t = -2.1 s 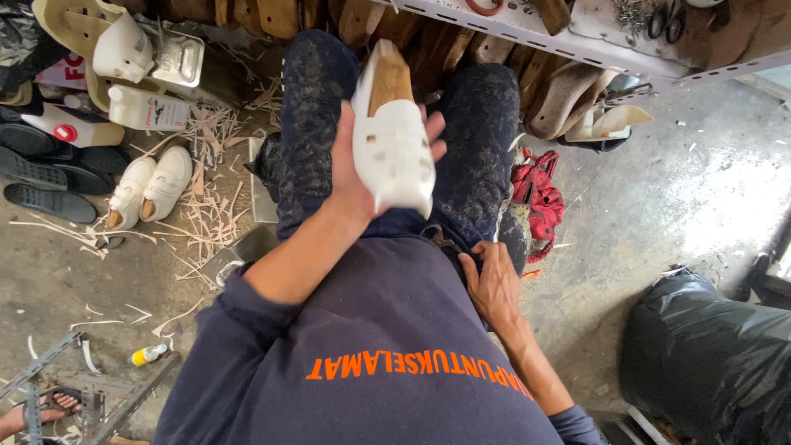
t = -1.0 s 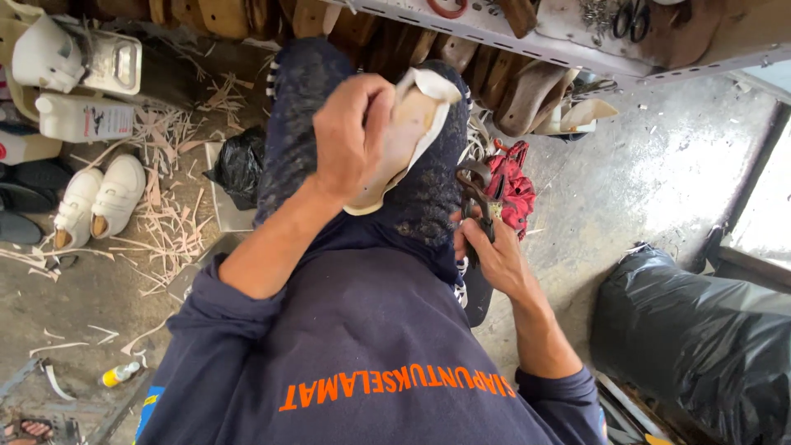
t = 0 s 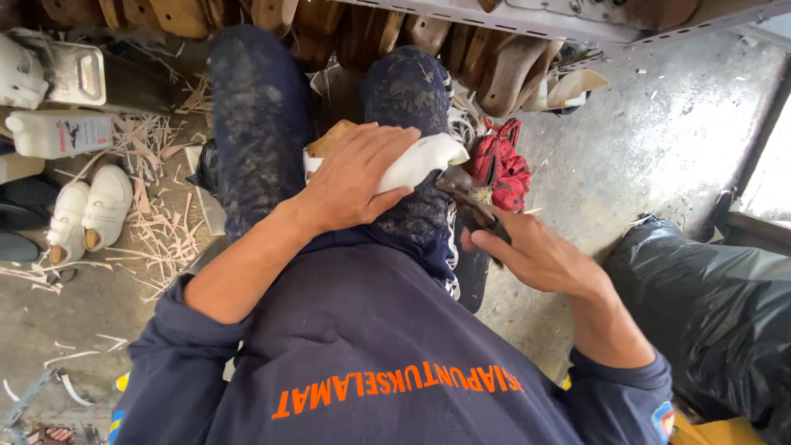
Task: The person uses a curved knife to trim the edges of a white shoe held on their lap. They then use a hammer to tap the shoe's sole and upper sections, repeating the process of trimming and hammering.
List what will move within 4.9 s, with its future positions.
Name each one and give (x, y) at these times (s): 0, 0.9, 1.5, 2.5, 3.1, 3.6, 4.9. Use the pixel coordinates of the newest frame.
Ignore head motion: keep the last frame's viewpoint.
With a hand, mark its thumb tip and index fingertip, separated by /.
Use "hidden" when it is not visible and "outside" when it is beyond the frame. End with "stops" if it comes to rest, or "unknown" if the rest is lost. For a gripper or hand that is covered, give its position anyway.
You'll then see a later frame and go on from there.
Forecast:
white shoe on wooden last: (386, 161) (335, 155) (333, 145) (338, 125) (336, 135) (334, 135) (349, 134)
metal pincers: (473, 208) (446, 198) (427, 182) (416, 162) (418, 182) (416, 180) (429, 207)
left hand: (412, 187)/(418, 135) (394, 175)/(401, 119) (391, 160)/(399, 112) (387, 135)/(391, 91) (385, 156)/(396, 105) (399, 138)/(393, 109) (322, 151)/(325, 108)
right hand: (470, 238)/(467, 233) (449, 213)/(451, 171) (425, 209)/(425, 207) (417, 193)/(424, 178) (419, 202)/(422, 189) (416, 192)/(423, 187) (424, 193)/(415, 187)

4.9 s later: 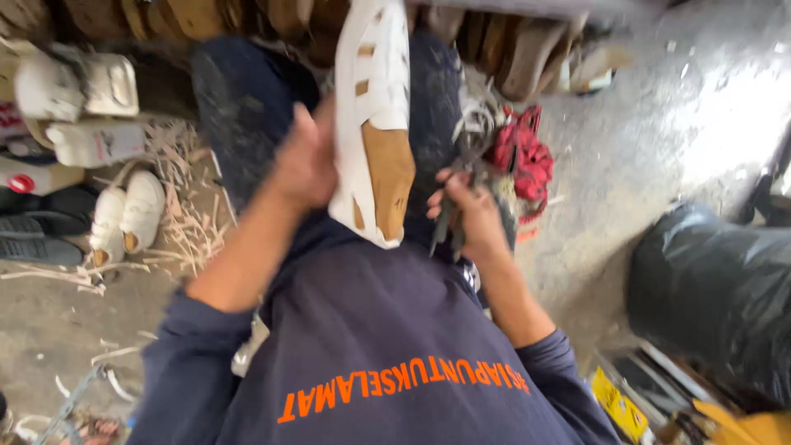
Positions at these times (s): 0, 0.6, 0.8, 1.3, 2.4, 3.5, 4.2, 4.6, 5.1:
white shoe on wooden last: (373, 124) (369, 149) (369, 147) (366, 150) (338, 113) (340, 113) (349, 117) (345, 119) (345, 124)
metal pincers: (455, 195) (459, 180) (460, 179) (457, 176) (465, 128) (456, 164) (455, 167) (434, 176) (460, 156)
left hand: (347, 143)/(349, 99) (357, 171)/(381, 135) (358, 169)/(380, 130) (355, 174)/(376, 125) (389, 135)/(386, 69) (401, 116)/(382, 90) (393, 136)/(406, 83) (401, 128)/(407, 76) (398, 141)/(412, 89)
right hand: (450, 181)/(440, 176) (455, 165)/(447, 164) (456, 164)/(447, 163) (452, 164)/(443, 162) (477, 151)/(482, 124) (452, 187)/(443, 186) (448, 185)/(459, 189) (432, 193)/(416, 173) (459, 185)/(467, 193)

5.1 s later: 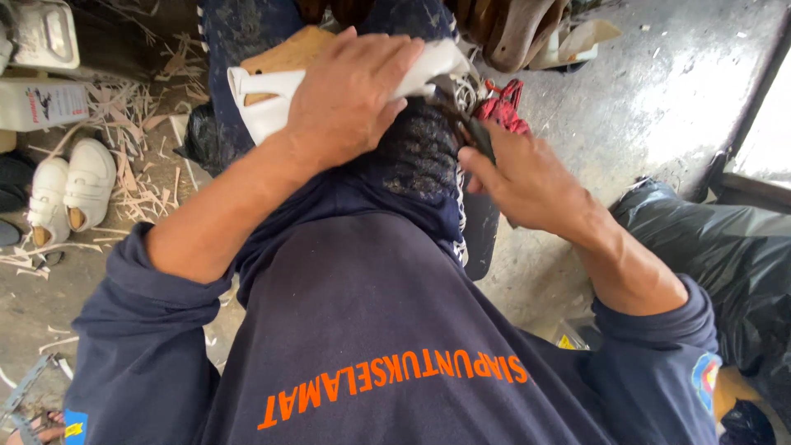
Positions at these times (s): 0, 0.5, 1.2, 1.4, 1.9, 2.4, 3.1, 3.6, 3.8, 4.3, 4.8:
white shoe on wooden last: (344, 82) (339, 63) (341, 66) (345, 61) (334, 75) (336, 77) (340, 78) (338, 75) (334, 78) (332, 83) (347, 71)
metal pincers: (466, 121) (455, 100) (452, 91) (452, 88) (438, 118) (466, 187) (458, 105) (456, 96) (447, 121) (457, 107) (456, 94)
left hand: (400, 104)/(419, 43) (401, 83)/(412, 22) (394, 70)/(401, 19) (390, 64)/(401, 14) (410, 77)/(403, 32) (407, 75)/(409, 33) (413, 84)/(415, 34) (406, 75)/(406, 37) (410, 94)/(408, 48) (416, 75)/(408, 44) (418, 62)/(414, 32)
right hand: (465, 152)/(471, 161) (449, 116)/(448, 128) (479, 105)/(480, 91) (483, 99)/(475, 85) (445, 136)/(453, 130) (458, 185)/(442, 186) (466, 136)/(480, 123) (475, 115)/(476, 96) (460, 141)/(467, 137) (466, 124)/(469, 120) (462, 113)/(471, 103)

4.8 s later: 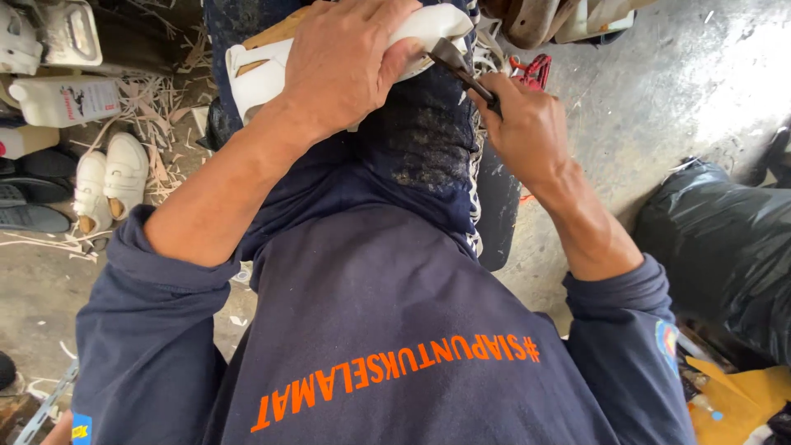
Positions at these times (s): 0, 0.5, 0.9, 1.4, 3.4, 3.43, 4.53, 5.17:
white shoe on wooden last: (344, 54) (339, 71) (341, 60) (356, 60) (336, 67) (338, 66) (366, 71) (367, 71)
metal pincers: (466, 74) (460, 109) (459, 100) (460, 82) (437, 208) stops
cobbler's hammer with wooden handle: hidden hidden hidden hidden hidden hidden (488, 70) (448, 78)
left hand: (419, 40)/(415, 7) (435, 71)/(420, 34) (422, 49)/(424, 15) (427, 38)/(426, 10) (424, 40)/(398, 30) (427, 39)/(398, 32) (420, 67)/(422, 19) (409, 65)/(423, 18)
right hand: (473, 94)/(483, 83) (472, 130)/(482, 128) (470, 122)/(469, 98) (471, 99)/(480, 97) unknown

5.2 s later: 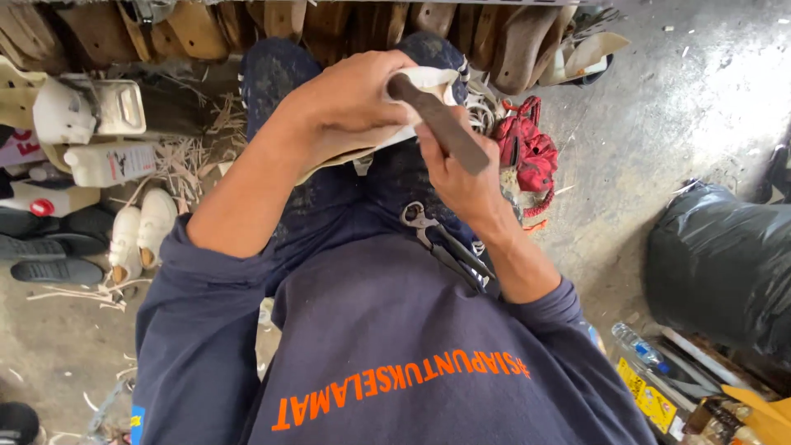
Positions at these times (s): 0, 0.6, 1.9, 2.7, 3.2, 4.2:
white shoe on wooden last: (371, 124) (358, 132) (347, 148) (384, 175) (376, 125) (370, 131)
cobbler's hammer with wooden handle: (440, 125) (524, 138) (520, 120) (550, 128) (497, 123) (454, 149)
left hand: (406, 116)/(416, 78) (410, 141)/(400, 99) (417, 141)/(404, 103) (373, 206)/(366, 167) (373, 160)/(352, 130) (374, 163)/(355, 132)
right hand: (428, 128)/(442, 110) (498, 143)/(510, 122) (481, 129)/(482, 159) (527, 132)/(518, 154) (467, 127)/(464, 127) (424, 151)/(447, 149)

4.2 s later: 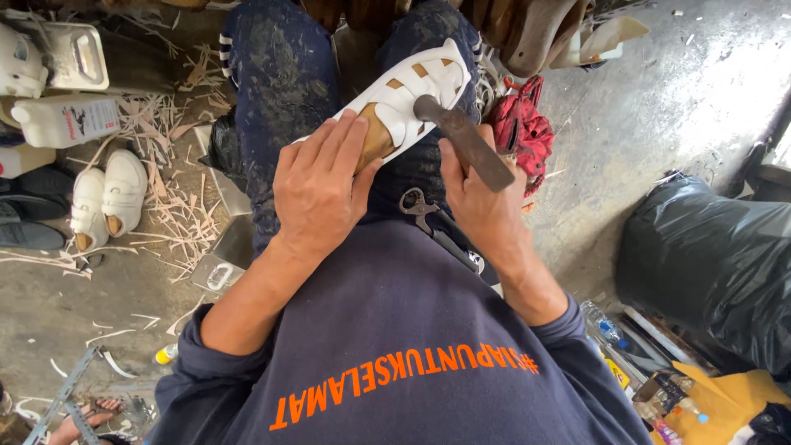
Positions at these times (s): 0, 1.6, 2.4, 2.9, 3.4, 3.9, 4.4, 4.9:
white shoe on wooden last: (381, 117) (352, 110) (354, 127) (352, 124) (356, 127) (359, 135) (356, 131) (353, 128)
cobbler's hammer with wooden handle: (467, 142) hidden outside stops
left hand: (383, 153)/(365, 118) (347, 155)/(336, 118) (298, 98)/(369, 78) (294, 97)/(366, 81) (297, 97)/(372, 75) (298, 98)/(378, 77) (303, 96)/(378, 77) (317, 97)/(369, 77)
right hand: (436, 143)/(460, 141) outside (420, 39)/(417, 15) (419, 41)/(415, 23) stops

